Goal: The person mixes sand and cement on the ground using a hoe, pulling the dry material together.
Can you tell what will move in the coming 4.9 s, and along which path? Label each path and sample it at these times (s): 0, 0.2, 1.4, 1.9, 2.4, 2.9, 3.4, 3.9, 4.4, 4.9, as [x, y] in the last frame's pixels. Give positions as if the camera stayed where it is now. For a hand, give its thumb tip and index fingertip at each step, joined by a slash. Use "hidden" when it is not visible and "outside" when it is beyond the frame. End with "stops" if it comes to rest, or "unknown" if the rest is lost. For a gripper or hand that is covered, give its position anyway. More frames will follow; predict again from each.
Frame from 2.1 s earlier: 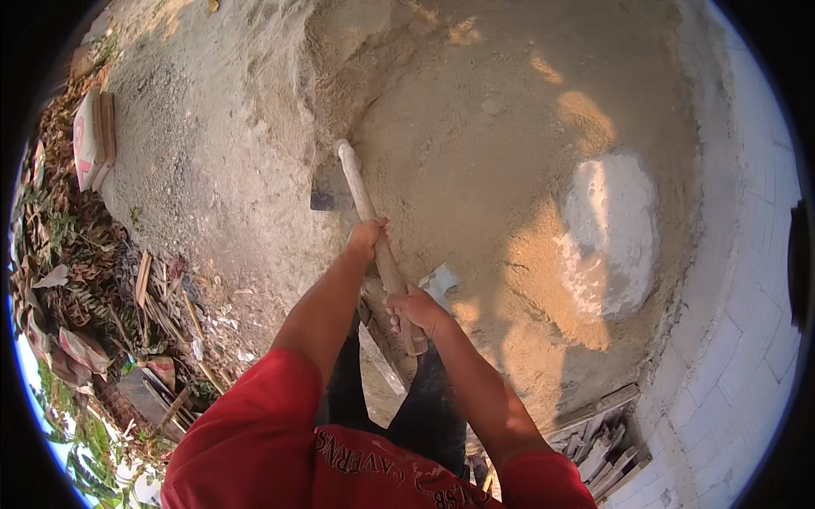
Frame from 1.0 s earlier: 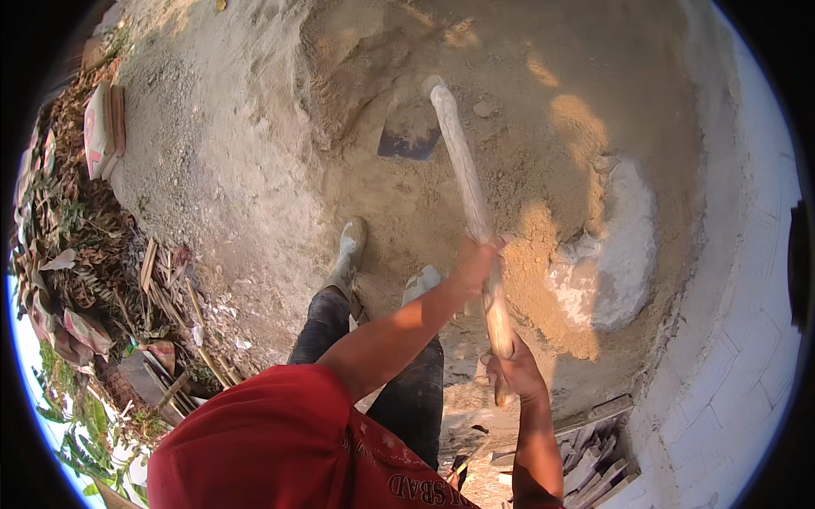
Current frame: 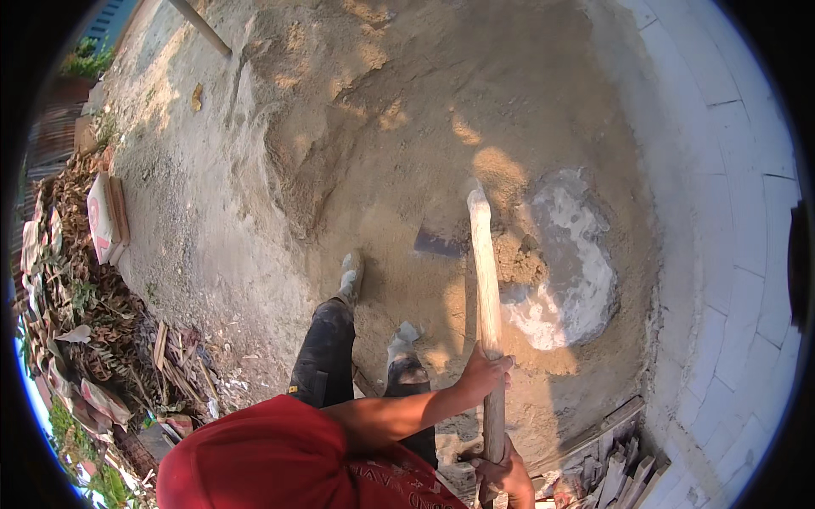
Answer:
hoe with a wooden handle: [488, 293] [413, 193] [370, 148] [267, 171] [216, 149] [287, 40] [390, 3] [316, 66] [319, 63] [346, 3]
left hand: [507, 354]/[497, 344] [433, 219]/[428, 225] [393, 132]/[388, 133] [275, 139]/[271, 140] [238, 124]/[230, 126] [337, 14]/[332, 18] outside/[414, 1] [345, 64]/[338, 64] [341, 66]/[336, 69] [331, 14]/[322, 16]
right hand: [475, 458]/[483, 437] [408, 311]/[414, 300] [426, 361]/[439, 356] [388, 415]/[386, 415] [440, 273]/[448, 265] [443, 316]/[442, 315] [395, 269]/[401, 274] [391, 280]/[408, 285] [407, 259]/[414, 258] [525, 169]/[524, 170]

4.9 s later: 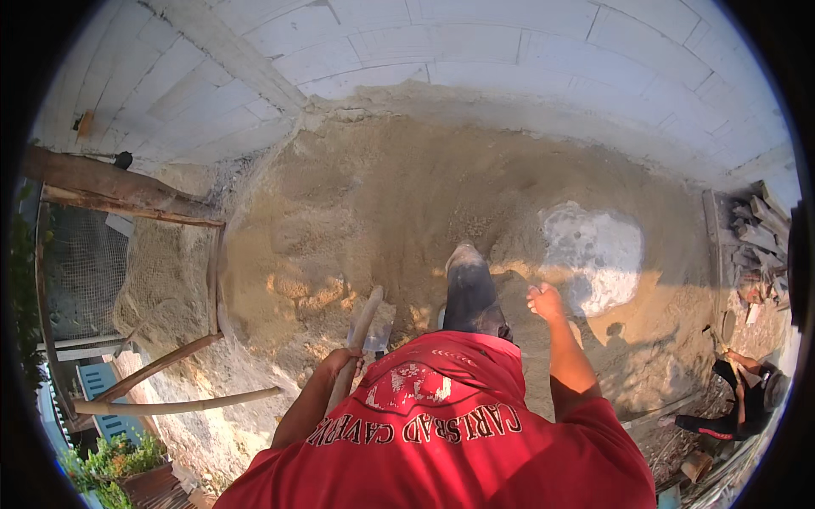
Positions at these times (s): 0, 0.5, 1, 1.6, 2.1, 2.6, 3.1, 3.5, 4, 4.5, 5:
hoe with a wooden handle: [358, 337] [397, 236] [463, 187] [517, 216] [510, 198] [531, 200] [528, 216] [510, 213] [541, 232] [485, 228] [556, 286]
left hand: [363, 351]/[361, 357] [412, 231]/[409, 236] [471, 196]/[467, 204] [526, 222]/[525, 224] [532, 217]/[520, 218] [537, 214]/[535, 214] [547, 244]/[537, 241] [518, 223]/[517, 225] [562, 256]/[554, 256] [493, 238]/[492, 241] [580, 312]/[573, 309]
right hand: [530, 292]/[528, 290] [415, 241]/[412, 258] [462, 218]/[463, 221] [532, 255]/[533, 260] [525, 271]/[526, 270] [533, 242]/[533, 246] [524, 310]/[528, 307] [518, 256]/[520, 260] [549, 335]/[557, 329] [493, 271]/[495, 273] [582, 377]/[588, 370]

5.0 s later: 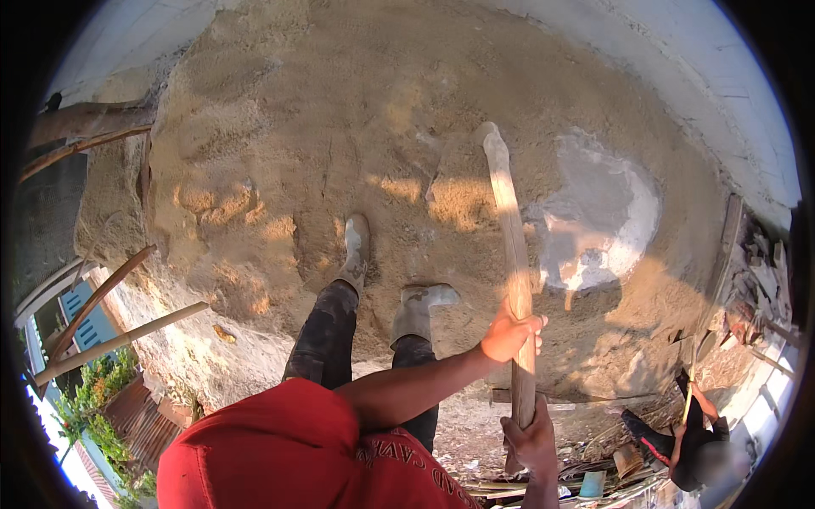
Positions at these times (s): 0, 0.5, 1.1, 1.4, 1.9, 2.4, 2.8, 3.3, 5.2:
hoe with a wooden handle: [516, 261] [413, 183] [499, 315] [429, 268] [469, 296] [529, 372] [451, 305] [537, 377] [489, 391]
left hand: [540, 322]/[532, 306] [429, 188]/[429, 191] [525, 374]/[521, 362] [460, 303]/[452, 302] [480, 291]/[480, 294] [565, 422]/[554, 411] [466, 299]/[465, 302] [566, 386]/[564, 388] [493, 373]/[494, 373]
right hand: [505, 422]/[521, 409] [414, 259]/[419, 252] [498, 467]/[518, 450] [447, 390]/[457, 375] [490, 361]/[495, 350] [554, 477]/[564, 461] [475, 363]/[479, 348] [577, 453]/[583, 437] [529, 415]/[529, 407]

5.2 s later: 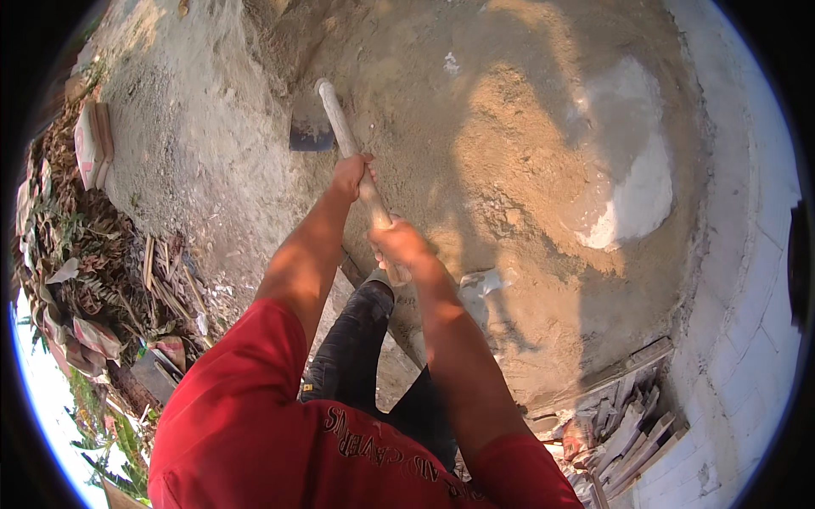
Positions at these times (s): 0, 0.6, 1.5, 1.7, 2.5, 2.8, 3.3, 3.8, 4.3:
hoe with a wooden handle: [354, 163] [523, 277] [447, 247] [505, 273] [347, 332] [336, 330] [448, 373] [644, 382] [679, 391]
left hand: [375, 159]/[376, 163] [556, 299]/[551, 297] [467, 243]/[466, 243] [523, 268]/[525, 270] [369, 307]/[365, 311] [348, 328]/[344, 327] [428, 392]/[418, 390] [580, 435]/[582, 416] [660, 443]/[664, 424]
right hand: [373, 239]/[380, 234] [562, 403]/[569, 390] [490, 311]/[493, 301] [558, 348]/[564, 332] [550, 412]/[556, 398] [559, 420]/[558, 417] [522, 423]/[522, 420] [622, 388]/[616, 379] [676, 361]/[672, 359]

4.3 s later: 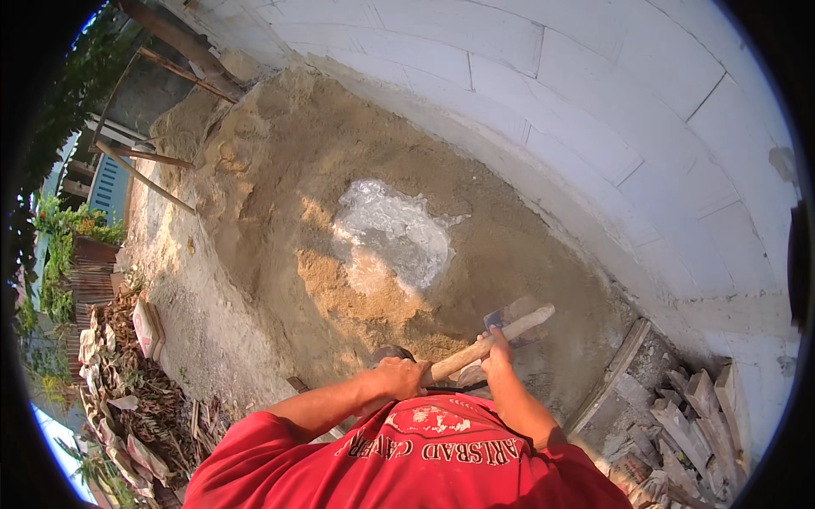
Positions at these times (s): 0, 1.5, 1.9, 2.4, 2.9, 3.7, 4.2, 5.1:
hoe with a wooden handle: [490, 344] [524, 272] [457, 256] [505, 281] [480, 294] [485, 263] [496, 213] [497, 348]
left hand: [427, 389]/[422, 370] [493, 295]/[486, 294] [417, 297]/[407, 294] [456, 354]/[456, 348] [447, 323]/[443, 322] [465, 351]/[452, 346] [527, 274]/[506, 280] [564, 359]/[565, 360]
right hand: [491, 326]/[491, 328] [528, 267]/[527, 269] [456, 253]/[456, 255] [496, 283]/[499, 286] [486, 291]/[488, 293] [482, 262]/[486, 266] [489, 224]/[492, 226] [522, 180]/[521, 176]

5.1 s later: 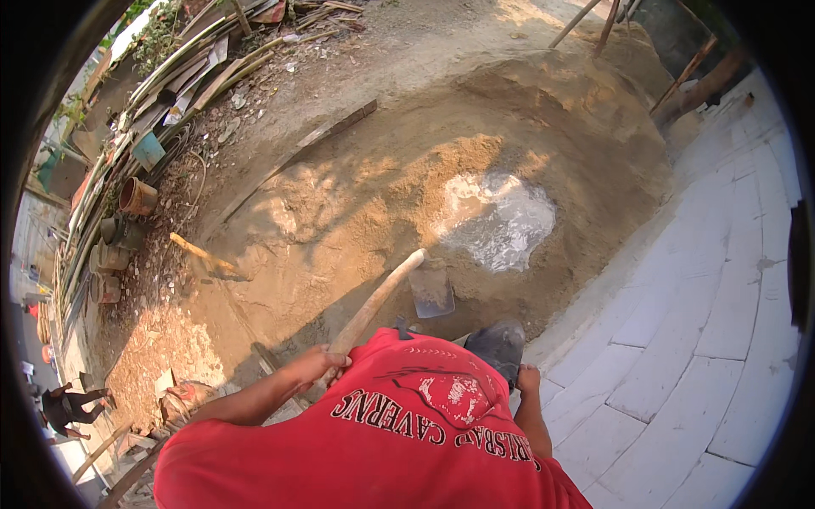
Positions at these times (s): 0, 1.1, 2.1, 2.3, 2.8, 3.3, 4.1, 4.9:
hoe with a wooden handle: [379, 299] [341, 366] [384, 282] [451, 249] [581, 256] [587, 257] [553, 240] [581, 278]
left hand: [350, 359]/[349, 360] [372, 372]/[371, 373] [389, 345]/[384, 338] [421, 362]/[409, 342] [556, 320]/[549, 316] [580, 290]/[576, 288] [538, 253]/[533, 255] [576, 318]/[571, 317]
right hand: [516, 369]/[519, 369] [486, 315]/[491, 313] [511, 330]/[514, 330] [475, 287]/[468, 293] [573, 254]/[574, 259] [583, 250]/[584, 252] [548, 236]/[547, 241] [573, 277]/[573, 282]

